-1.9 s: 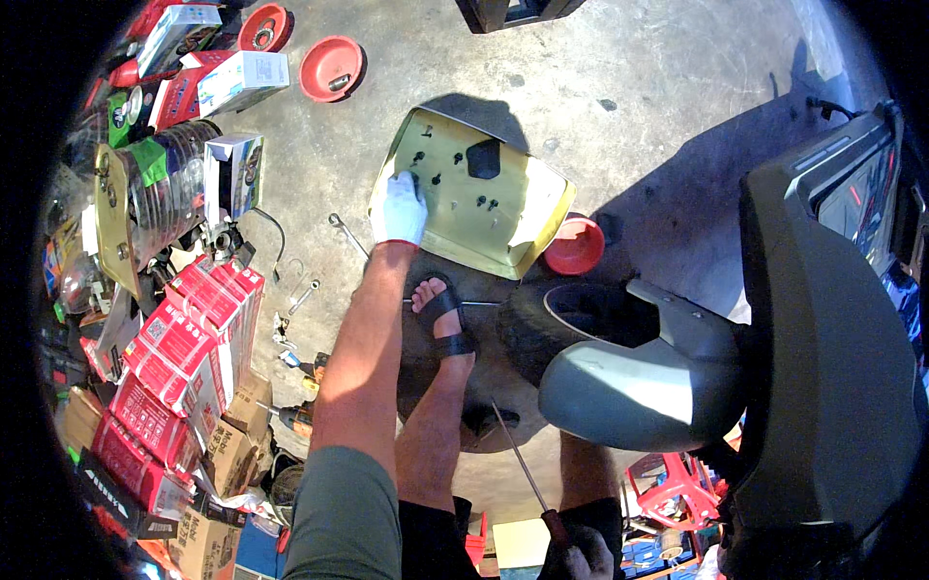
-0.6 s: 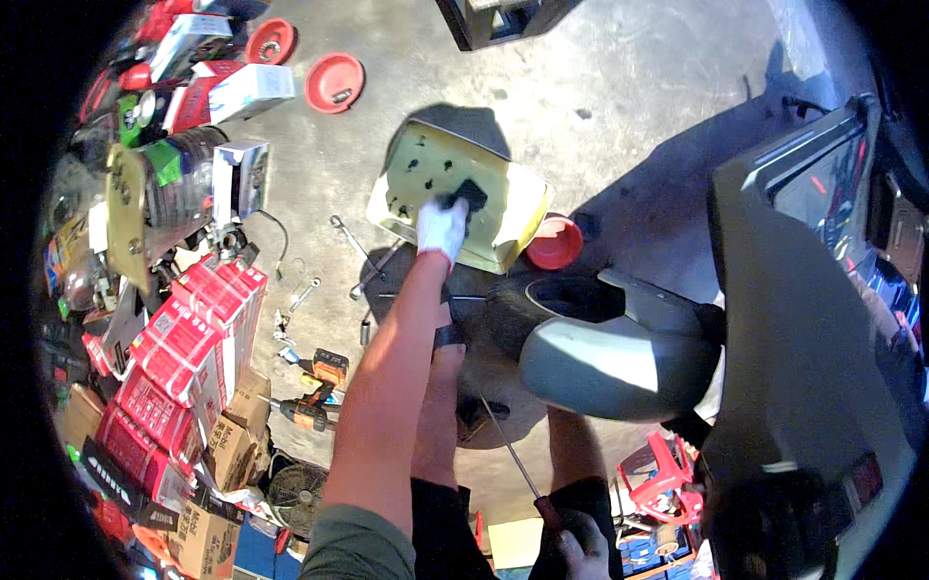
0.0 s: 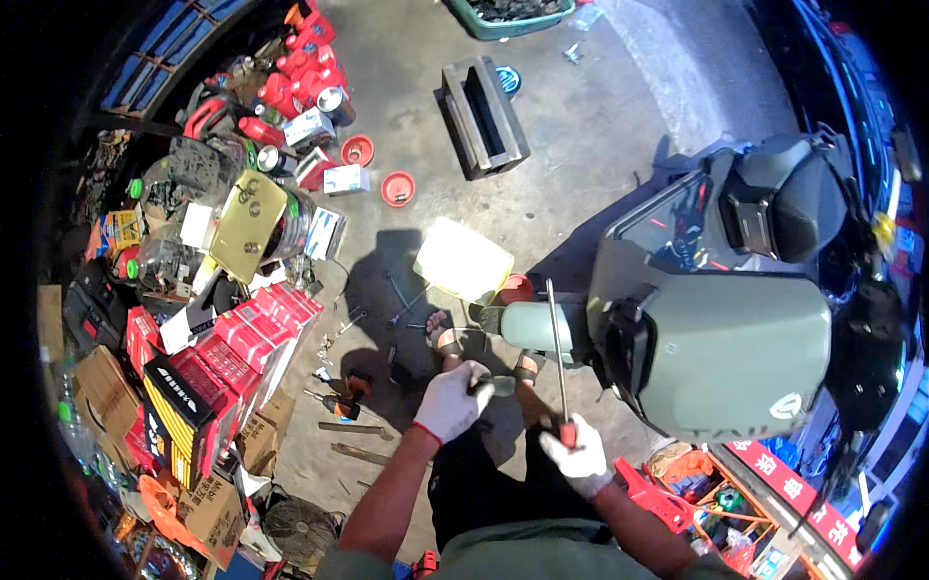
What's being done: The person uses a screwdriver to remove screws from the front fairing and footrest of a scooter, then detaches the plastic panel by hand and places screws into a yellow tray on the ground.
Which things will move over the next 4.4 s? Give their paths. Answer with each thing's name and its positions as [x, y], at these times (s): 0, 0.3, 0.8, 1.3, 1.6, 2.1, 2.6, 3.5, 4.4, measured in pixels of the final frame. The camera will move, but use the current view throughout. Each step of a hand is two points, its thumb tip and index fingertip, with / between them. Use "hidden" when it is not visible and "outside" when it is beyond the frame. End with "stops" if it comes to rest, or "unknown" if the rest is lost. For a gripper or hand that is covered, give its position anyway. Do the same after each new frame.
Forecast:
long red-handled screwdriver: [562, 384] [541, 392] [615, 396] [657, 432] [678, 480] [727, 504] [766, 470] [797, 352] [697, 253]
small black plastic cover: [498, 386] [513, 421] [539, 425] [598, 468] [646, 512] [713, 518] [759, 485] [791, 381] hidden
left hand: [489, 388]/[482, 376] [506, 426]/[502, 415] [520, 445]/[518, 436] [576, 477]/[570, 467] [637, 519]/[628, 509] [716, 520]/[711, 521] [759, 496]/[761, 488] [788, 420]/[785, 414] [706, 374]/[704, 373]
right hand: [543, 440]/[556, 423] [532, 431]/[545, 418] [561, 432]/[568, 416] [606, 480]/[616, 479] [646, 518]/[651, 509] [705, 520]/[702, 521] [753, 480]/[757, 471] [792, 382]/[790, 376] [702, 277]/[702, 272]

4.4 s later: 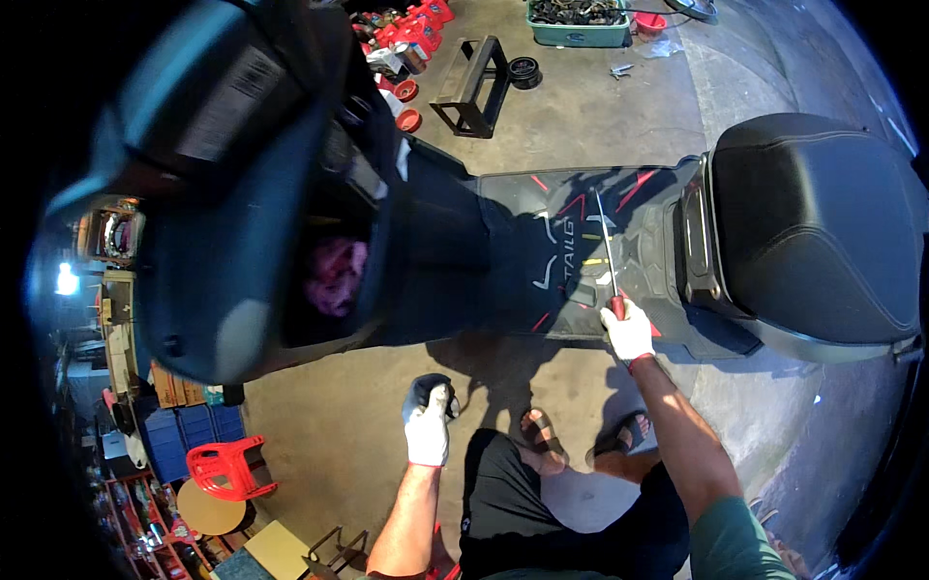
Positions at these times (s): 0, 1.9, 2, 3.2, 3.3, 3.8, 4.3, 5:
long red-handled screwdriver: [611, 271] [553, 390] [553, 389] [546, 372] [542, 366] [491, 353] [476, 349] [471, 331]
left hand: [442, 385]/[445, 385] [424, 357]/[433, 352] [425, 358]/[433, 352] [407, 349]/[415, 345] [398, 347]/[404, 340] [380, 333]/[380, 319] [374, 328]/[374, 314] [502, 355]/[497, 312]
right hand: [606, 314]/[614, 311] [600, 415]/[594, 394] [600, 415]/[594, 394] [607, 398]/[608, 375] [605, 392]/[606, 370] [568, 376]/[567, 358] [558, 371]/[555, 353] [572, 327]/[549, 326]

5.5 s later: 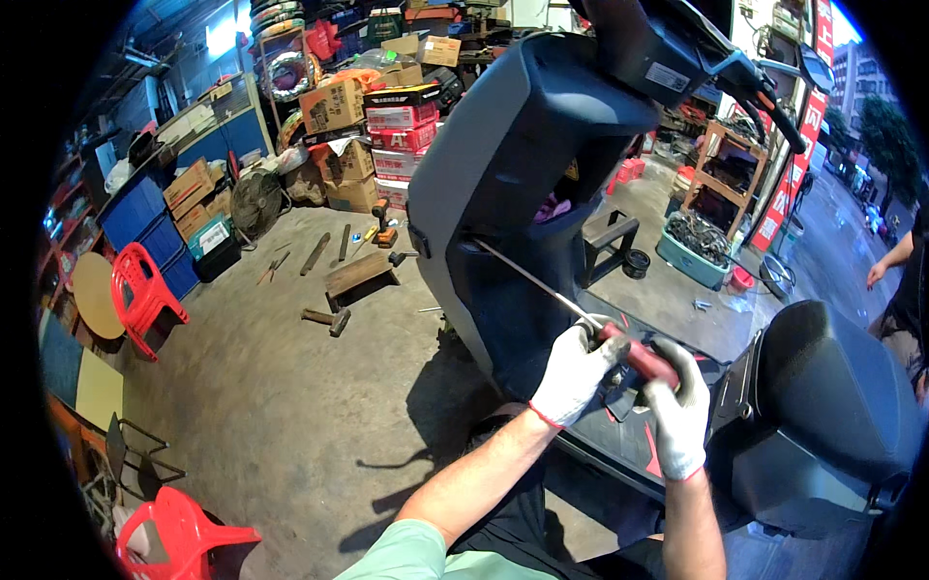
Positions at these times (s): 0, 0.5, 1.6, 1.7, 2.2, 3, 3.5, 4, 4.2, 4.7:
left hand: [623, 341]/[623, 324] [618, 331]/[622, 322] [592, 321]/[600, 310] [588, 320]/[598, 310] [583, 313]/[592, 303] [613, 333]/[610, 314] [610, 327]/[608, 307] [586, 329]/[596, 321] [563, 351]/[570, 345] [570, 359]/[571, 353]
right hand: [652, 380]/[650, 354] [669, 354]/[643, 354] [644, 401]/[653, 362] [641, 402]/[651, 362] [638, 393]/[648, 356] [666, 358]/[646, 351] [654, 364]/[651, 345] [655, 366]/[652, 339] [669, 346]/[650, 338] [672, 341]/[658, 327]

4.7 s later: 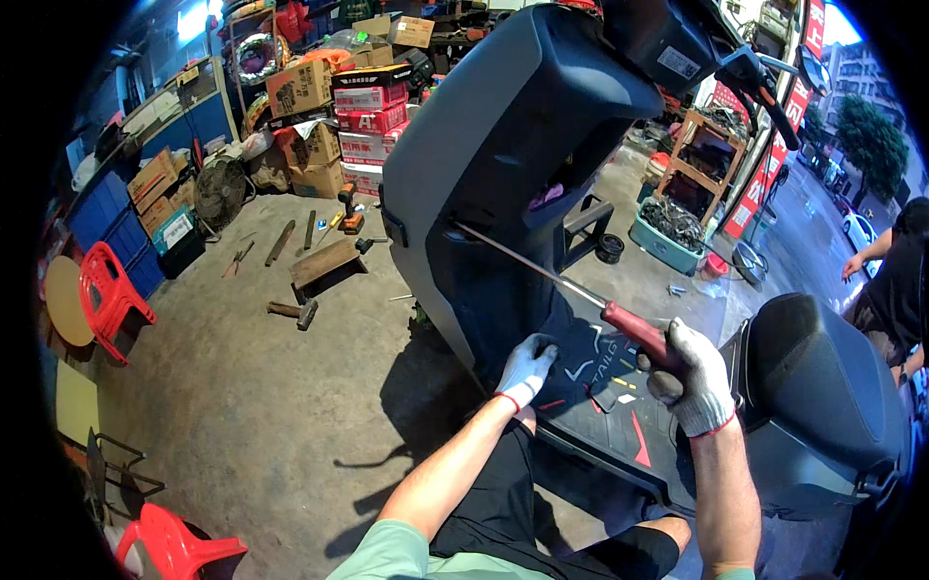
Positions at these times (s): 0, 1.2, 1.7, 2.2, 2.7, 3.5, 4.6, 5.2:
long red-handled screwdriver: [588, 296] [609, 322] [634, 377] stops
small black plastic cover: [605, 397] [605, 397] [604, 395] [543, 384] [468, 242] [437, 225] [449, 217] [459, 212]
left hand: [552, 349]/[552, 344] [586, 388]/[580, 358] [582, 388]/[579, 373] [536, 365]/[538, 347] [431, 286]/[405, 259] [458, 249]/[404, 207] [457, 237]/[400, 190] [460, 225]/[417, 155]
right hand: [673, 336]/[655, 320] [667, 374]/[671, 341] [637, 420]/[643, 405] [554, 372]/[564, 367] [510, 258]/[520, 255] [496, 241]/[507, 241] [506, 234]/[546, 218] [491, 235]/[534, 199]

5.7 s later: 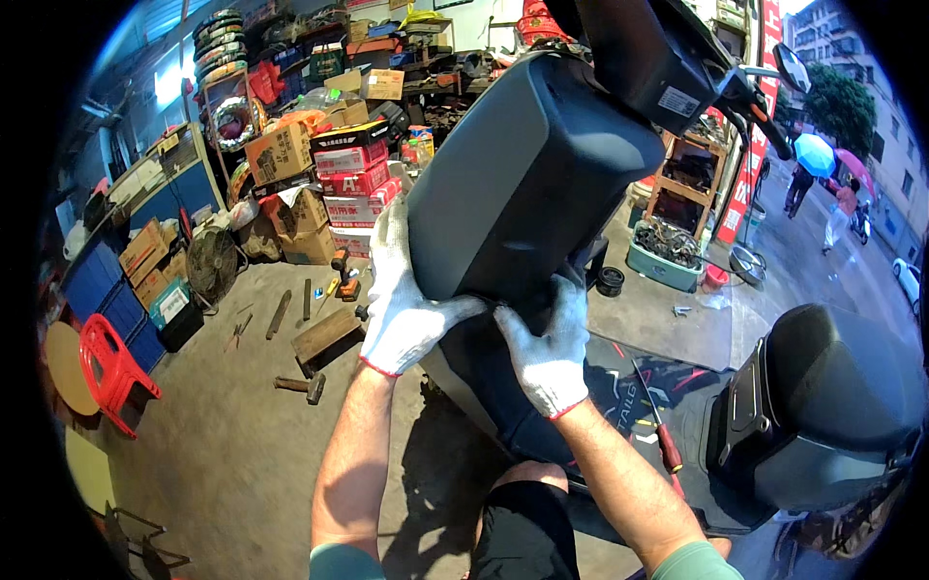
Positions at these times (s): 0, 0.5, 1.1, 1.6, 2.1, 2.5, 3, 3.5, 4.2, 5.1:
small black plastic cover: [485, 312] [493, 321] [496, 330] [483, 332] [477, 317] [477, 313] [487, 315] [483, 315] [477, 332] [488, 331]
left hand: [477, 301]/[405, 207] [461, 304]/[396, 205] [449, 309]/[419, 272] [457, 316]/[444, 303] [453, 324]/[437, 313] [454, 322]/[419, 292] [473, 302]/[409, 245] [466, 301]/[410, 248] [469, 326]/[406, 267] [477, 322]/[410, 265]
right hand: [505, 312]/[554, 272] [521, 320]/[555, 278] [521, 347]/[524, 319] [504, 331]/[512, 315] [506, 321]/[513, 315] [512, 313]/[520, 315] [516, 310]/[551, 287] [498, 309]/[550, 256] [515, 310]/[547, 254] [518, 313]/[547, 268]

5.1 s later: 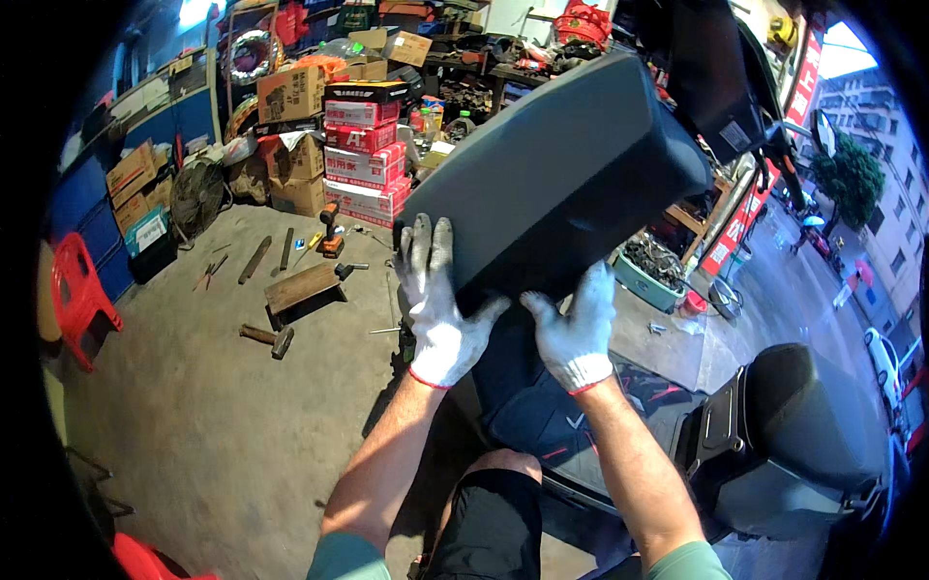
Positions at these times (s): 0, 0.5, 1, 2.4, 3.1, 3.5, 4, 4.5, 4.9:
long red-handled screwdriver: [646, 426] [646, 426] [646, 426] [637, 427] [631, 464] outside outside [332, 364] [367, 177]
small black plastic cover: [512, 307] [519, 308] [521, 299] [510, 273] hidden hidden hidden hidden hidden
left hand: [495, 298]/[445, 224] [493, 302]/[444, 229] [502, 294]/[455, 219] [516, 223]/[475, 134] [441, 298]/[408, 240] [565, 557]/[520, 517] [284, 560]/[284, 558] [190, 385]/[195, 385] [210, 317]/[214, 327]
right hand: [538, 296]/[577, 257] [546, 297]/[571, 258] [525, 287]/[560, 263] [630, 464]/[644, 444] [626, 495]/[639, 479] outside outside [342, 388]/[363, 416] [361, 190]/[370, 212]

